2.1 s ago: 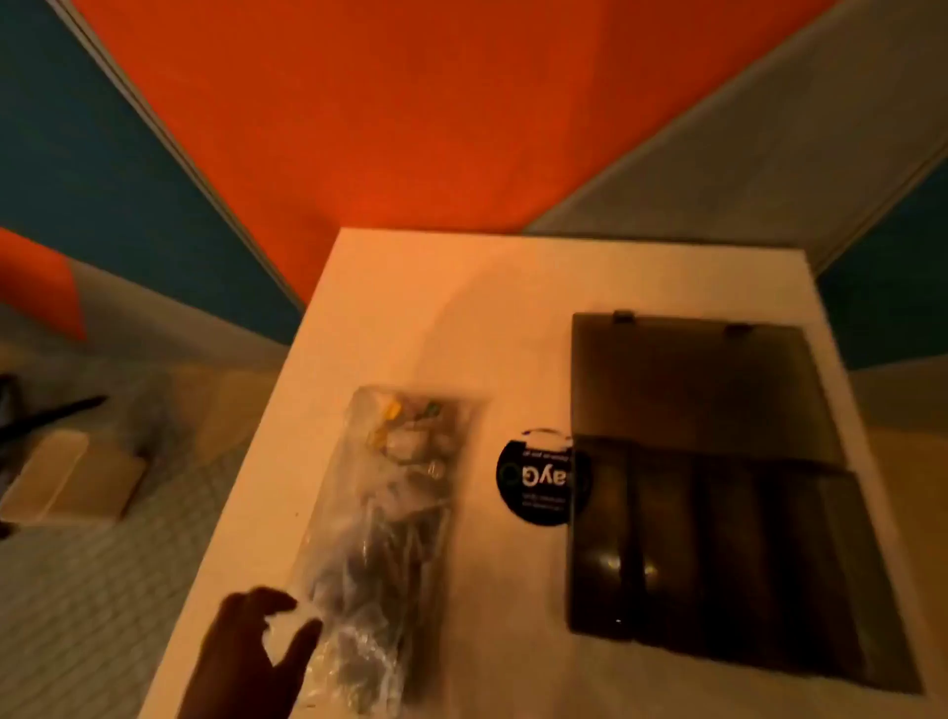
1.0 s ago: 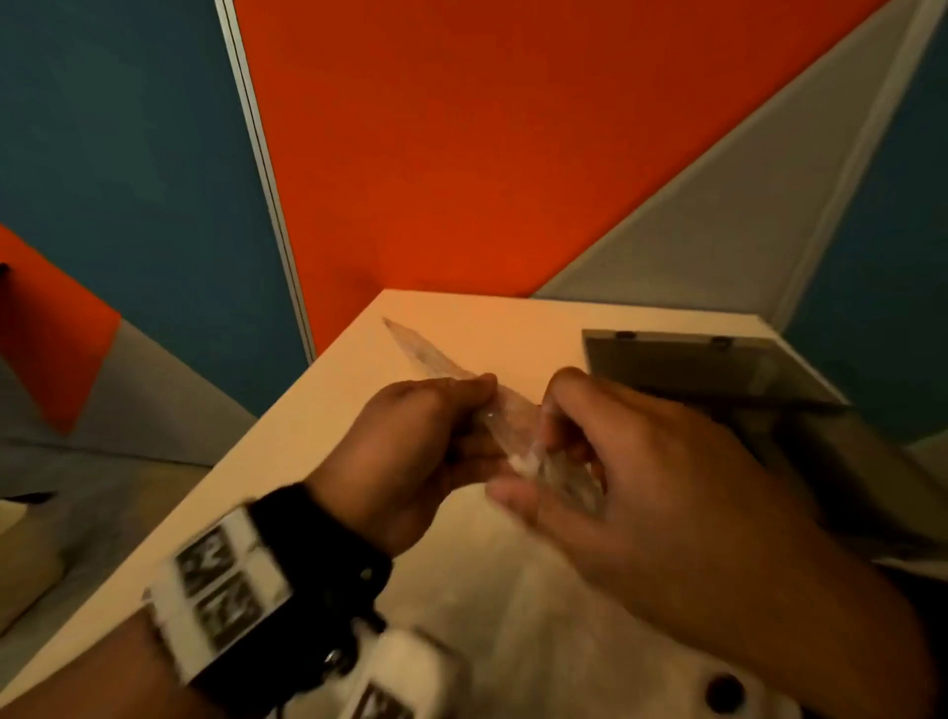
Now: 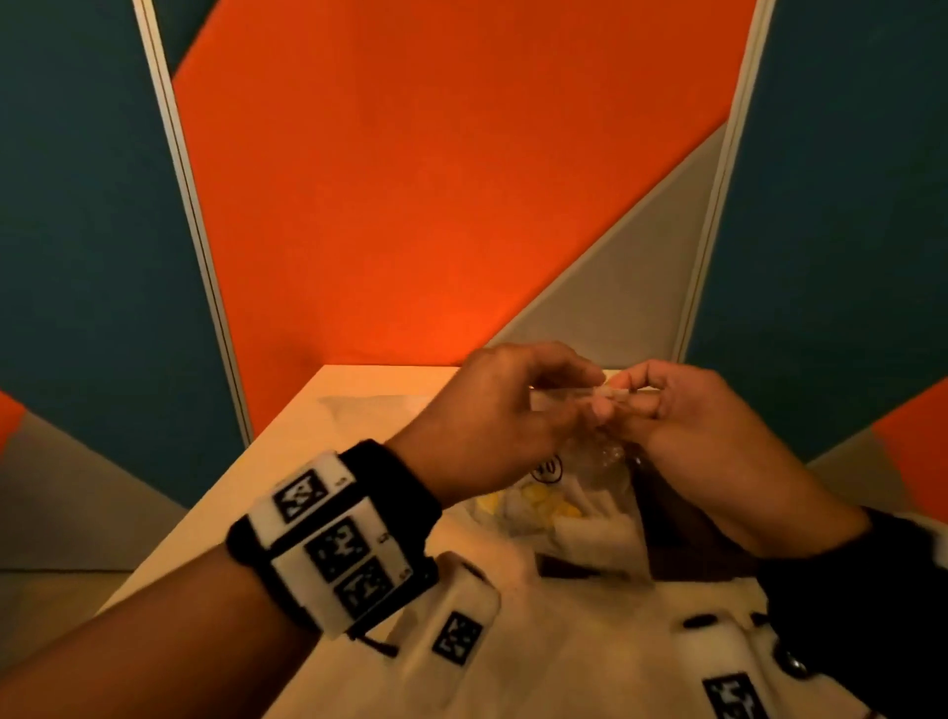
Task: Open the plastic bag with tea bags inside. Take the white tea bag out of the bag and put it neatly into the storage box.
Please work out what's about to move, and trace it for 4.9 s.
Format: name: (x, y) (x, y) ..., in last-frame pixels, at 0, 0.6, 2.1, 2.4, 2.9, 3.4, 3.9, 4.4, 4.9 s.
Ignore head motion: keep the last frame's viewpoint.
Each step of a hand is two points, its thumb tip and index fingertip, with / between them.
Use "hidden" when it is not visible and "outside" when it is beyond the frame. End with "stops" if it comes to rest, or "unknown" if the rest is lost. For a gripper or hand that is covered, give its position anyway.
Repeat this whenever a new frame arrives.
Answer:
clear plastic zip bag of tea bags: (551, 497) (592, 543) (557, 626) (453, 637) (359, 608) (377, 620) (352, 640) (331, 642) (358, 652)
left hand: (601, 406)/(602, 390) (527, 437)/(521, 441) outside/(458, 707) outside outside (352, 524)/(344, 526) (376, 510)/(343, 541) (340, 481)/(326, 507) (356, 499)/(340, 525)
right hand: (583, 400)/(584, 398) (725, 459)/(727, 466) (570, 566)/(609, 602) (471, 457)/(490, 485) (419, 509)/(432, 499) (375, 674)/(368, 588) (365, 671)/(358, 599) (329, 623)/(318, 547) (322, 673)/(381, 564)

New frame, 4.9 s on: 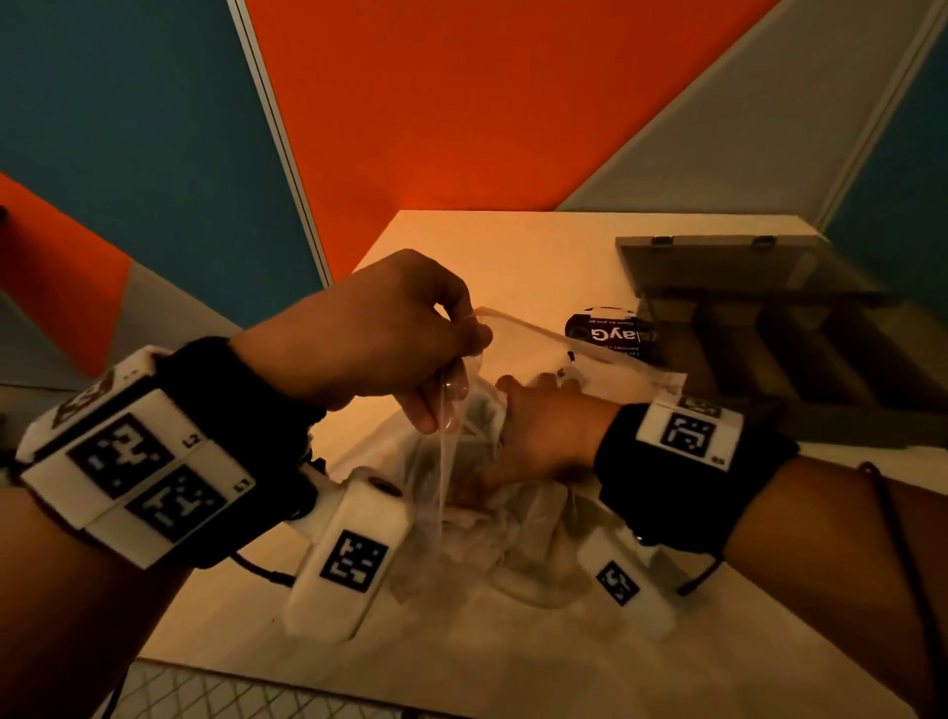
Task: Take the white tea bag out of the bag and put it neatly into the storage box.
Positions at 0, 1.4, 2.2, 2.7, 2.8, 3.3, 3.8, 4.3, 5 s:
clear plastic zip bag of tea bags: (489, 482) (539, 512) (480, 446) (451, 481) stops
white tea bag: hidden hidden (517, 442) (552, 403) (555, 396) (534, 450) (557, 465) (561, 571) (552, 570)
left hand: (491, 328)/(472, 355) (521, 432)/(559, 372) (538, 440)/(528, 420) (575, 401)/(553, 354) (557, 390)/(549, 371) (506, 411)/(523, 425) (521, 426)/(547, 427) (544, 560)/(580, 541) (543, 535)/(574, 536)
right hand: (454, 496)/(492, 405) (502, 438)/(499, 425) (562, 420)/(531, 419) (561, 404)/(524, 384) (557, 410)/(521, 380) (572, 433)/(551, 422) (689, 402)/(673, 398) (575, 469)/(536, 448) (517, 429)/(516, 433)

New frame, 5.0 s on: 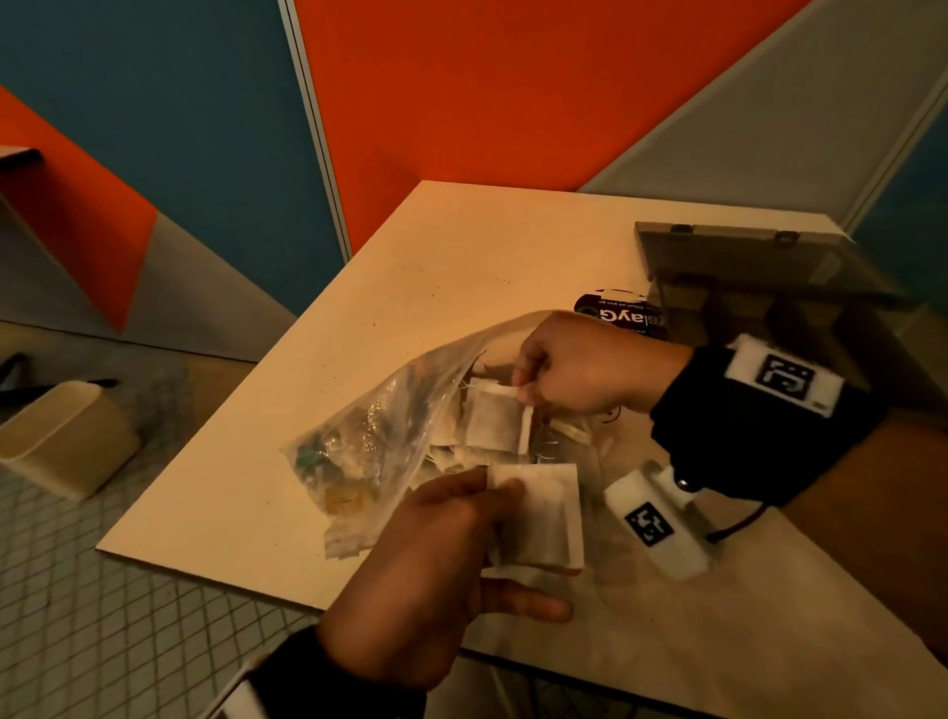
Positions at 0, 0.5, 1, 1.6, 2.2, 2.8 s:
white tea bag: (535, 516) (558, 517) (634, 552) (672, 588) (663, 603) (617, 528)
white tea bag: (498, 420) (658, 457) (662, 495) (704, 520) (710, 532) (689, 511)
left hand: (530, 485)/(558, 488) (555, 482)/(564, 475) (622, 471)/(646, 475) (688, 539)/(710, 549) (691, 560)/(708, 567) (638, 456)/(664, 474)
right hand: (517, 393)/(515, 397) (687, 428)/(682, 436) (689, 470)/(681, 473) (651, 454)/(652, 467) (708, 352)/(686, 366) (695, 477)/(697, 481)

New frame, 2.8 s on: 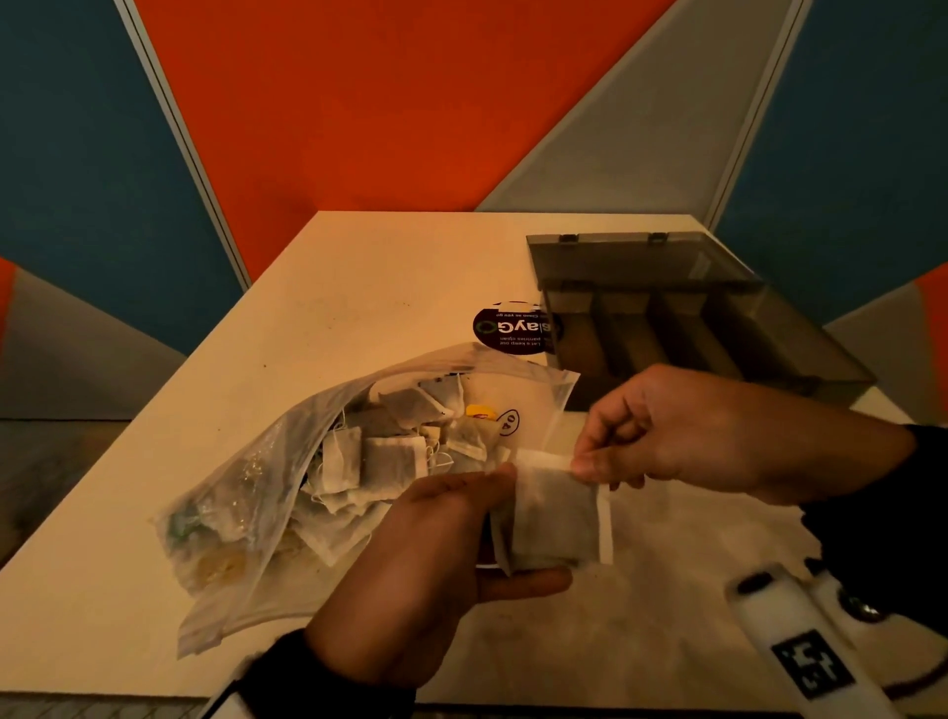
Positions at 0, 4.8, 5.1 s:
white tea bag: (560, 513) (563, 309) (563, 309)
left hand: (515, 466)/(544, 479) (425, 426)/(447, 418) (374, 416)/(398, 376)
right hand: (567, 477)/(571, 481) (555, 256)/(558, 246) (425, 372)/(468, 368)

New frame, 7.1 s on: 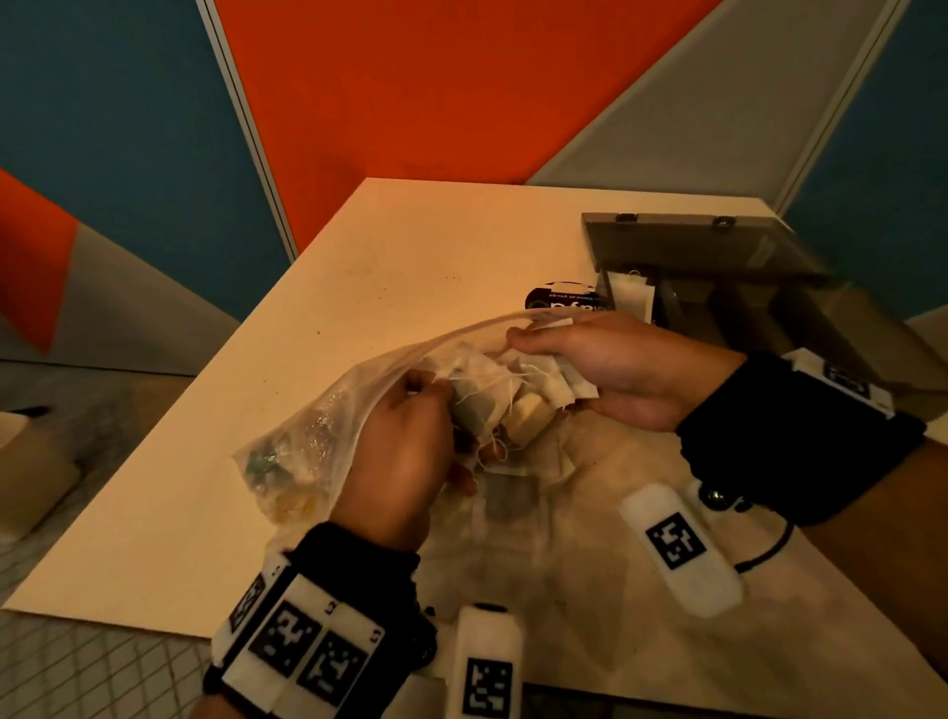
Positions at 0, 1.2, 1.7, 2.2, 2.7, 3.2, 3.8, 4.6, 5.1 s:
white tea bag: (477, 388) (441, 370) (453, 396) (466, 402) (470, 395) hidden hidden hidden hidden
white tea bag: (551, 368) (511, 343) (517, 377) (499, 421) (504, 433) (509, 451) (572, 459) (588, 448) (591, 457)
left hand: (443, 381)/(468, 392) (451, 382)/(450, 358) (441, 364)/(462, 363) (490, 367)/(507, 387) (495, 394)/(513, 396) (502, 404)/(518, 383) (553, 424)/(583, 419) (573, 414)/(597, 412) (589, 397)/(623, 423)
right hand: (504, 337)/(494, 341) (500, 361)/(491, 337) (516, 349)/(508, 363) (506, 406)/(515, 415) (555, 395)/(556, 405) (671, 394)/(662, 401) (627, 421)/(621, 449) (607, 424)/(610, 430) (592, 418)/(614, 429)

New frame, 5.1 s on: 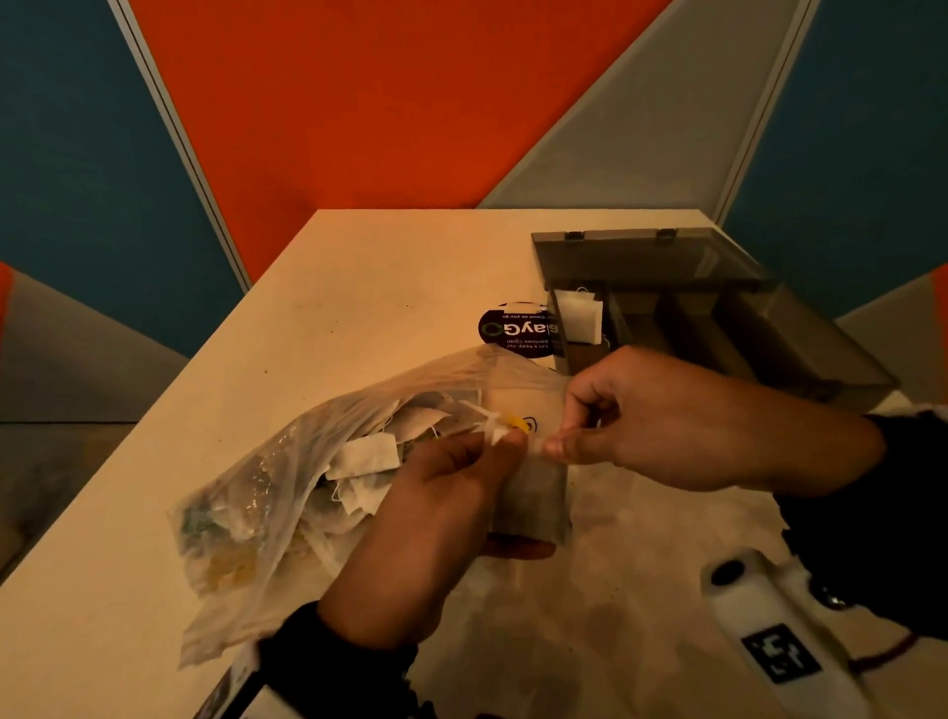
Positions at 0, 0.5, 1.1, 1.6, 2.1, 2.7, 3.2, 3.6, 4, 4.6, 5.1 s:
white tea bag: (529, 486) (565, 471) (604, 253) (598, 335) (581, 320) (567, 302) stops
white tea bag: hidden hidden hidden hidden (472, 449) (469, 463) (473, 444) (468, 423) (451, 447) (386, 485) (391, 494)
left hand: (527, 423)/(560, 448) (594, 470)/(609, 481) (516, 416)/(535, 456) (486, 433)/(512, 472) (410, 431)/(437, 427) (399, 419)/(415, 410) (487, 436)/(492, 419) (462, 406)/(474, 424) (407, 406)/(426, 431) (383, 456)/(425, 451) (361, 447)/(395, 437)
right hand: (534, 443)/(558, 453) (571, 443)/(570, 446) (611, 238)/(616, 244) (591, 320)/(593, 322) (577, 294)/(585, 292) (488, 463)/(465, 432) (475, 422)/(479, 426) (446, 447)/(450, 431) (491, 406)/(489, 415) (507, 404)/(496, 400) (441, 422)/(411, 409)

